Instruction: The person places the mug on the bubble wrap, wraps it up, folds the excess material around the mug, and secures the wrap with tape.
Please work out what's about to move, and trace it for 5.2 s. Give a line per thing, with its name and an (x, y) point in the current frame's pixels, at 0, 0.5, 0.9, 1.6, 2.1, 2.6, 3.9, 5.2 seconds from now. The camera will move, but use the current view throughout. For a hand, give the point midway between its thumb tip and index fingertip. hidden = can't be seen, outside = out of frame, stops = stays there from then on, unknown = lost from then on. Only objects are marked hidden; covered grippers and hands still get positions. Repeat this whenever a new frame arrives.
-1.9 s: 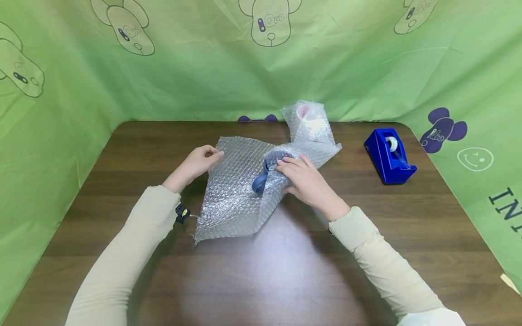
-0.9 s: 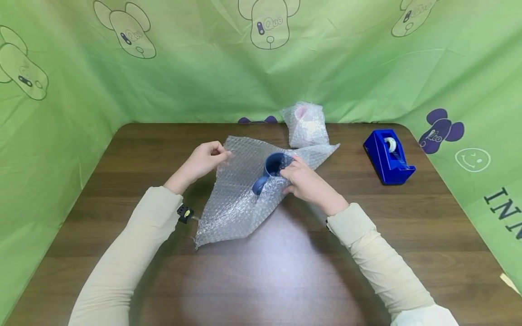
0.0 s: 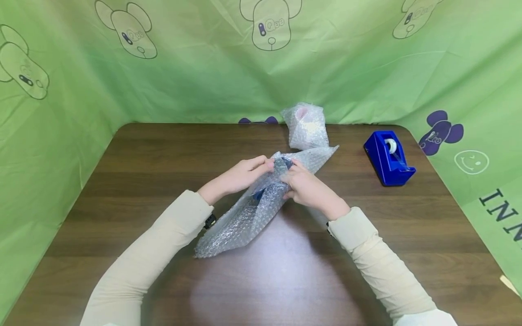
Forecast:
bubble wrap sheet: (259, 199) (261, 198) (264, 197) (265, 198) (269, 194) stops
right hand: (290, 195) (290, 194) (291, 195) (289, 186) (340, 147) (327, 150) (306, 154) (306, 158)

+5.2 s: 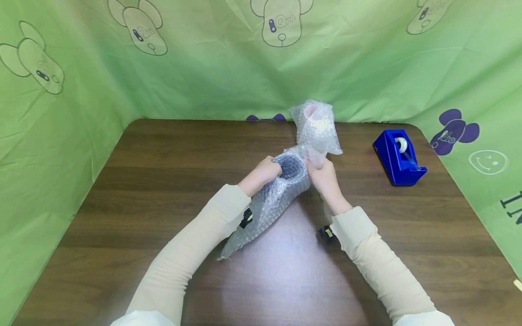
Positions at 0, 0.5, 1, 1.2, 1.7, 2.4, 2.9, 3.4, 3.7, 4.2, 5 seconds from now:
left hand: (281, 166) (280, 166) (280, 166) (280, 166) (281, 167) (271, 159) (235, 207) (244, 218) (243, 207) (260, 186) (285, 175)
right hand: (314, 156) (307, 154) (307, 148) (305, 148) (300, 150) stops

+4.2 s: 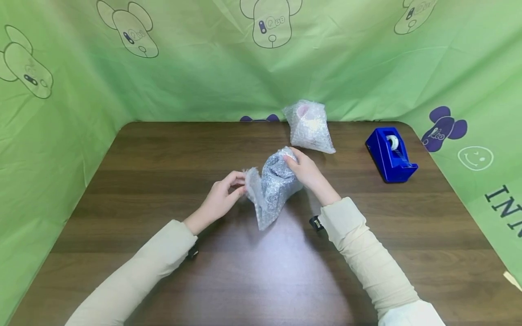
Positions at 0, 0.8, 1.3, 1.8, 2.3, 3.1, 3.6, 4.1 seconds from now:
left hand: (254, 186) (278, 174) (278, 167) (283, 164) (287, 163) stops

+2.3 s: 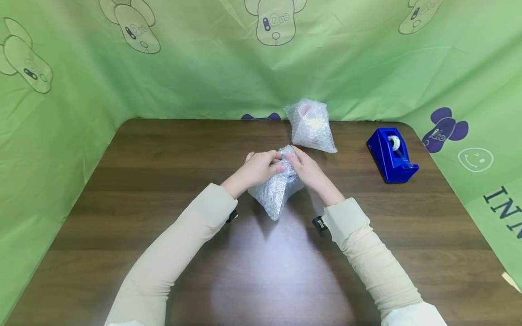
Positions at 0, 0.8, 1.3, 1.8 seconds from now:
right hand: (296, 148) (298, 147) (349, 134) (420, 141)

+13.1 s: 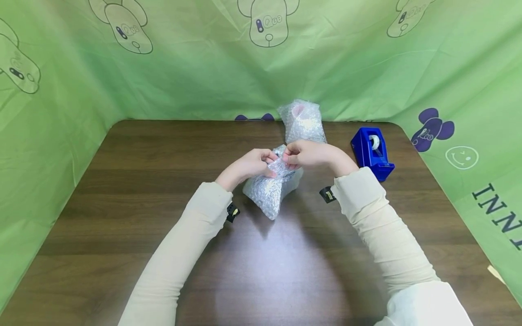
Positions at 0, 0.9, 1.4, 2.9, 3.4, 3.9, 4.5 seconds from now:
right hand: (292, 162) (295, 160) (295, 161) (294, 164) (296, 163) (296, 156) (301, 153)

